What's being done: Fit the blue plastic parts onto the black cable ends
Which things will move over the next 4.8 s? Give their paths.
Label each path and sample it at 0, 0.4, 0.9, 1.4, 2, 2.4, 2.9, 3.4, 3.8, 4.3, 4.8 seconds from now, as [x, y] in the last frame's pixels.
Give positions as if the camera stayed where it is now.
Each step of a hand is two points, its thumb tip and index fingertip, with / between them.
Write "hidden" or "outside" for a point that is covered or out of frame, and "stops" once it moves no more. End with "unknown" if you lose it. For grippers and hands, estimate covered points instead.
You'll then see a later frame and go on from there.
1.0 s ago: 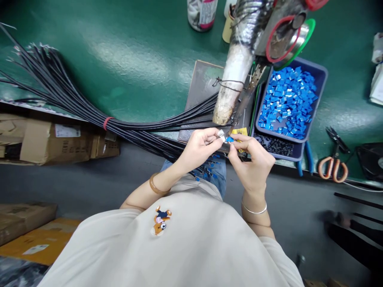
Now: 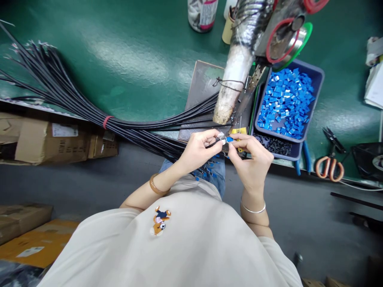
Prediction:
black cable: [211, 143] [211, 143] [210, 138] [210, 138] [211, 139] [212, 147] [202, 167] hidden hidden hidden hidden
blue plastic part: [229, 140] [230, 140] [231, 137] [229, 138] [231, 139] [230, 147] [216, 171] hidden hidden hidden hidden
black cable: hidden hidden hidden hidden hidden hidden hidden [212, 128] [205, 167] [206, 147] [211, 146]
small black plastic part: hidden hidden hidden hidden hidden hidden hidden hidden [271, 142] [277, 141] [241, 149]
thin solder wire: hidden hidden hidden hidden hidden hidden hidden hidden hidden [269, 106] [244, 125]
left hand: [224, 142]/[220, 145] [226, 143]/[225, 145] [229, 139]/[223, 141] [228, 140]/[223, 143] [229, 141]/[224, 144] [228, 150]/[225, 152] [210, 174]/[215, 170] [211, 131]/[211, 130] [218, 178]/[216, 180] [222, 151]/[216, 148] [227, 150]/[221, 146]

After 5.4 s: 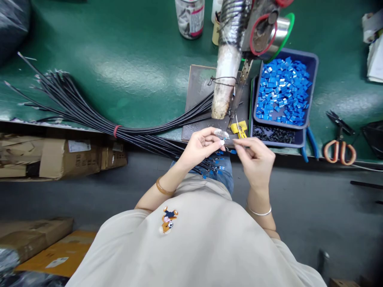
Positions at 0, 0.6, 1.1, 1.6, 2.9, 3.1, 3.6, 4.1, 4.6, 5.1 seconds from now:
black cable: [212, 140] [213, 142] [213, 145] [215, 147] [212, 143] [212, 143] [214, 149] [214, 143] [209, 163] [191, 144]
small black plastic part: [233, 141] [242, 138] [231, 141] [231, 143] [227, 145] [227, 146] [228, 154] [229, 145] hidden hidden
thin solder wire: [238, 126] [239, 119] [239, 123] [239, 121] hidden hidden hidden hidden [262, 136] [259, 119]
left hand: [227, 143]/[224, 139] [230, 147]/[229, 149] [228, 146]/[226, 148] [228, 147]/[228, 149] [232, 148]/[223, 149] [232, 148]/[223, 149] [231, 159]/[224, 158] [231, 146]/[224, 147] [218, 179]/[221, 181] [205, 141]/[205, 140]
right hand: [238, 146]/[234, 141] [245, 142]/[242, 138] [235, 143]/[232, 137] [235, 144]/[232, 139] [230, 146]/[228, 144] [231, 147]/[227, 145] [226, 152]/[230, 153] [231, 144]/[232, 148] [267, 163]/[272, 152] [277, 109]/[279, 111]

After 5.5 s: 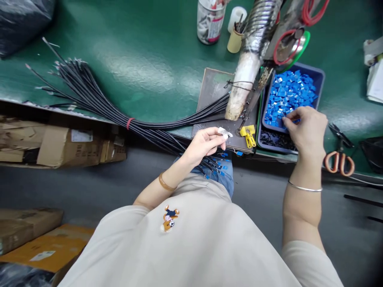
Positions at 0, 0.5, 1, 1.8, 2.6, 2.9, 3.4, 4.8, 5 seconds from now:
black cable: [215, 138] [224, 139] [224, 139] [223, 132] stops
blue plastic part: hidden [273, 128] [243, 140] [241, 131] stops
thin solder wire: [270, 112] [268, 101] hidden hidden hidden hidden hidden hidden hidden
left hand: [230, 137]/[228, 137] [238, 142]/[233, 144] [240, 144]/[233, 146] [240, 134]/[236, 136] [238, 136]/[235, 137] stops
right hand: [284, 120]/[286, 120] [279, 127]/[279, 130] [249, 144]/[249, 145] [243, 141]/[243, 144] [243, 141]/[243, 145] [244, 139]/[243, 142] stops

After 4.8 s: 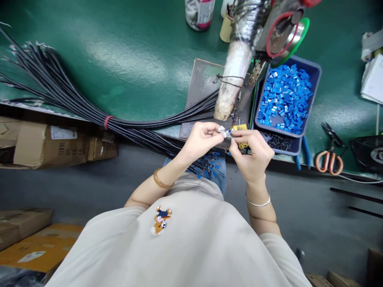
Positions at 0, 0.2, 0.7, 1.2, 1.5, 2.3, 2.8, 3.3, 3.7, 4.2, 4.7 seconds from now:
yellow plastic tool: [241, 130] [241, 130] [241, 130] [241, 130] [240, 132] [234, 135] [237, 130] stops
black cable: [212, 132] [213, 131] [211, 134] [214, 147] [214, 162] [185, 141] [207, 138] [214, 132] stops
blue plastic part: [229, 133] [230, 132] [228, 135] [232, 151] [228, 169] [205, 142] [225, 139] [232, 134] [233, 132] stops
thin solder wire: hidden hidden hidden [261, 133] [264, 108] [254, 108] [268, 101] hidden hidden hidden hidden
left hand: [227, 138]/[225, 139] [227, 137]/[225, 137] [227, 139]/[223, 141] [227, 152]/[224, 155] [221, 170]/[221, 174] [199, 144]/[193, 145] [222, 142]/[215, 143] [229, 136]/[223, 139] [229, 135]/[226, 135] [229, 136]/[222, 139] [229, 135]/[226, 137]
right hand: [233, 141]/[233, 145] [234, 140]/[233, 144] [233, 143]/[233, 148] [256, 156]/[252, 153] [238, 139]/[247, 144] [232, 145]/[243, 153] [255, 134]/[258, 134] [235, 143]/[236, 145] stops

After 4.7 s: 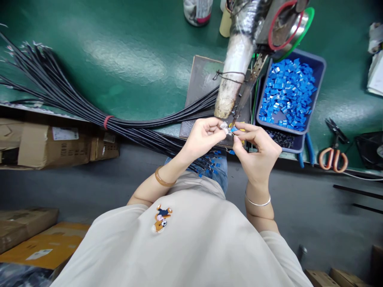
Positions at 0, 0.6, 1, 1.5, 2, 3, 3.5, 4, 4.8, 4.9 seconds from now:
black cable: [214, 129] [213, 133] [213, 137] [213, 135] [213, 131] [213, 131] [213, 135] stops
blue plastic part: [233, 129] [233, 133] [229, 141] [229, 136] [233, 131] [232, 131] [232, 137] stops
left hand: [230, 133]/[227, 135] [229, 137]/[221, 140] [228, 140]/[222, 143] [227, 138]/[223, 142] [228, 133]/[225, 135] [227, 133]/[224, 136] [228, 138]/[223, 142] stops
right hand: [236, 139]/[236, 141] [236, 140]/[236, 141] [233, 147]/[233, 149] [234, 141]/[233, 143] [233, 139]/[234, 142] [235, 140]/[235, 143] [243, 143]/[244, 142] [236, 142]/[236, 142] [234, 142]/[233, 146] [234, 143]/[233, 146]

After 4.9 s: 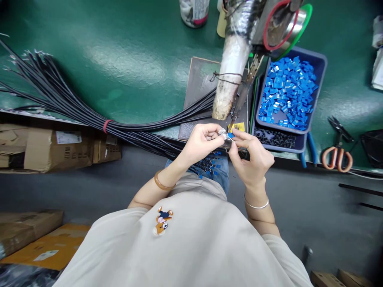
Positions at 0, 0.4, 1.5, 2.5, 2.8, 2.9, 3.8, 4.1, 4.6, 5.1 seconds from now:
black cable: [212, 136] [213, 140] [212, 135] [205, 151] [204, 152] [207, 151] [199, 159] [204, 153] [206, 153] [209, 149]
blue plastic part: [230, 136] [230, 142] [231, 134] [226, 151] [226, 150] [230, 147] [218, 154] [224, 150] hidden hidden
thin solder wire: hidden hidden hidden [248, 124] [240, 122] [241, 122] [267, 119] [254, 118] [248, 112] [248, 105]
left hand: [227, 139]/[223, 141] [229, 142]/[223, 145] [227, 138]/[224, 139] [216, 154]/[211, 160] [222, 156]/[215, 158] [223, 153]/[218, 156] [208, 157]/[199, 163] [220, 155]/[213, 153] [216, 157]/[214, 154] [218, 151]/[213, 149]
right hand: [233, 144]/[232, 147] [235, 146]/[235, 147] [233, 141]/[232, 144] [244, 151]/[240, 149] [229, 144]/[228, 149] [235, 145]/[234, 144] [307, 152]/[283, 150] [254, 149]/[249, 147] [222, 154]/[215, 146] [220, 155]/[215, 143]

